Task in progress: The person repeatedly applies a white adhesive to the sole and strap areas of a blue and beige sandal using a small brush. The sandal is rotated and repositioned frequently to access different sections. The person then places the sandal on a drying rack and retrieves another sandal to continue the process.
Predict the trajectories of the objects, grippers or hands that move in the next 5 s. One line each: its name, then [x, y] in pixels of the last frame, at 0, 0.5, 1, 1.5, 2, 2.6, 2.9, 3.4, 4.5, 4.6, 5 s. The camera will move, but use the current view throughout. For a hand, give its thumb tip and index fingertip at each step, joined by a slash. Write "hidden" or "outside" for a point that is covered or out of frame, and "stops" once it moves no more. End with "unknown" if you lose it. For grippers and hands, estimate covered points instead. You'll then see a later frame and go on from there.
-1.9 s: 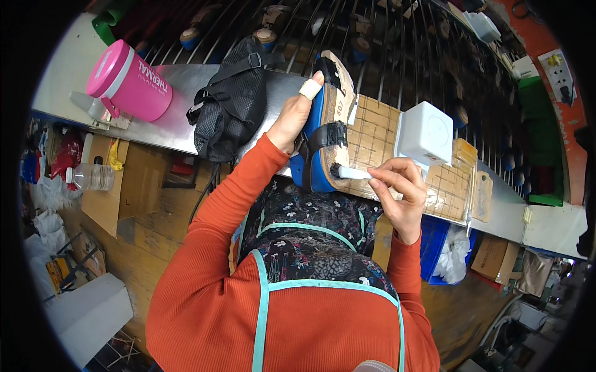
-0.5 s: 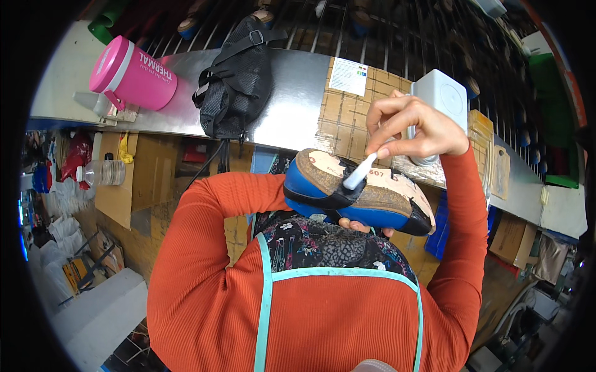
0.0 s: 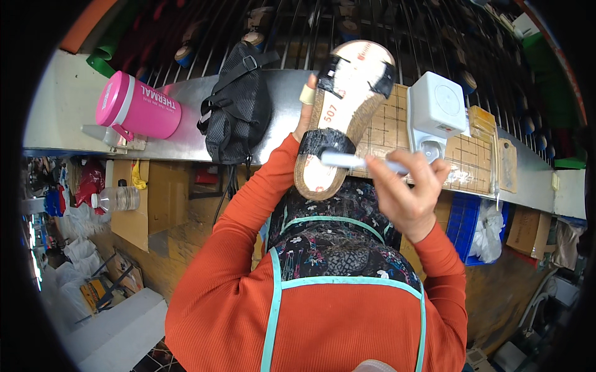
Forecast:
black-strapped sandal on blue last: [342, 116] [343, 123] [358, 99] [444, 38] [428, 44] [419, 46] stops
black-strapped sandal on blue last: [348, 22] [348, 22] [348, 22] [348, 22] [348, 22] [348, 22] [467, 47] hidden [323, 138] [324, 134] [362, 130]
small white glue brush: [359, 163] [407, 80] [440, 142] [494, 83] [459, 55] [453, 60] [467, 70] [543, 121] [441, 165] [441, 162] [439, 174]
left hand: [295, 74]/[360, 86] [309, 98]/[351, 95] [300, 80]/[342, 73] [354, 116]/[387, 130] unknown
right hand: [380, 170]/[371, 157] [417, 102]/[422, 87] [382, 156]/[413, 140] [485, 69]/[473, 63] [439, 46]/[447, 46] [430, 71]/[449, 62] [447, 77]/[466, 70] [522, 114]/[529, 122] [448, 171]/[450, 172] [448, 171]/[450, 172] [443, 174]/[439, 177]

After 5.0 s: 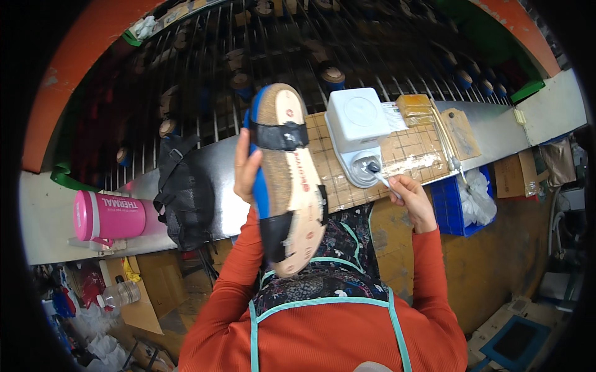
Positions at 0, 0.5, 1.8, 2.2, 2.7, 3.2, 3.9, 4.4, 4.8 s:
black-strapped sandal on blue last: [287, 179] [297, 179] [295, 185] [294, 183] [288, 178] [283, 178] [280, 175] [275, 169] [273, 163]
small white glue brush: [385, 181] [341, 171] [332, 149] [332, 154] [336, 157] [329, 172] [319, 166] [328, 182] [331, 191]
left hand: [282, 167]/[257, 151] [295, 173]/[292, 163] [290, 175]/[287, 165] [289, 171]/[286, 160] [282, 164]/[273, 153] [279, 167]/[278, 162] [271, 163]/[273, 157] [266, 154]/[266, 145] [263, 143]/[257, 133]
right hand: [387, 179]/[386, 184] [348, 179]/[351, 168] [343, 158]/[346, 145] [347, 160]/[347, 146] [344, 164]/[347, 151] [342, 187]/[344, 172] [333, 172]/[336, 159] [336, 188]/[339, 175] [337, 197]/[341, 184]

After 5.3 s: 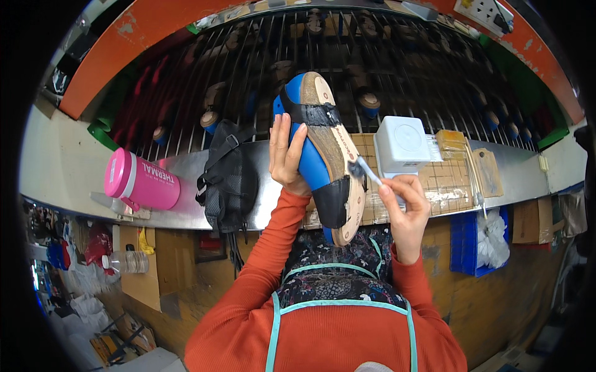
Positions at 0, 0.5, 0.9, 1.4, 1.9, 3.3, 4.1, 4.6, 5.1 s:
black-strapped sandal on blue last: [322, 156] [316, 157] [318, 154] [323, 145] [320, 172] [328, 163] [330, 155] [346, 160] [348, 171]
small white glue brush: [373, 178] [365, 186] [367, 195] [371, 199] [420, 196] [377, 193] [381, 198] [386, 181] [376, 167]
left hand: [316, 141]/[305, 124] [308, 145]/[299, 128] [307, 138]/[298, 120] [312, 129]/[301, 107] [323, 160]/[300, 130] [322, 156]/[317, 129] [322, 149]/[316, 121] [337, 159]/[333, 131] [346, 218]/[350, 181]
right hand: [381, 189]/[382, 181] [372, 196]/[376, 185] [370, 200]/[375, 190] [374, 206]/[379, 195] [425, 202]/[427, 201] [383, 202]/[387, 192] [384, 203]/[388, 193] [387, 188]/[391, 176] [378, 173]/[380, 161]

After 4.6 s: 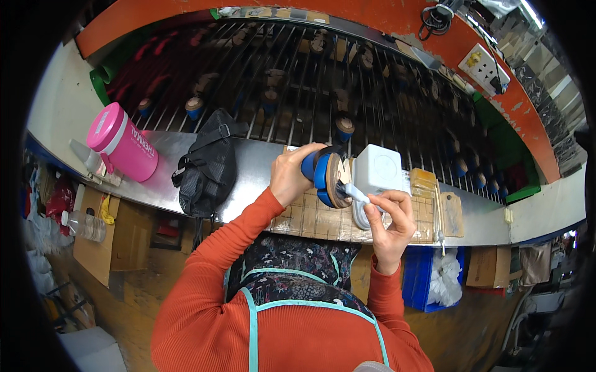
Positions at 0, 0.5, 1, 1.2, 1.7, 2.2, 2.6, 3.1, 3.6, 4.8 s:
black-strapped sandal on blue last: [328, 175] [326, 186] [325, 203] [324, 204] [306, 208] [271, 189] [295, 193] [309, 203] [305, 201] [304, 196]
small white glue brush: [364, 198] [358, 184] [354, 194] [352, 196] [376, 216] [380, 222] [365, 222] [337, 195] [335, 168] [330, 190]
left hand: [320, 173]/[322, 146] [316, 229]/[325, 195] [313, 249]/[329, 223] [309, 253]/[328, 230] [293, 250]/[316, 211] [226, 155]/[304, 162] [259, 160]/[294, 165] [296, 190]/[311, 191] [295, 189]/[306, 189] [287, 162]/[310, 178]
right hand: [364, 205]/[370, 195] [359, 190]/[362, 180] [355, 198]/[358, 188] [358, 199]/[359, 189] [377, 219]/[380, 214] [386, 228]/[388, 226] [369, 225]/[369, 221] [340, 204]/[345, 193] [340, 180]/[344, 171] [335, 200]/[340, 190]

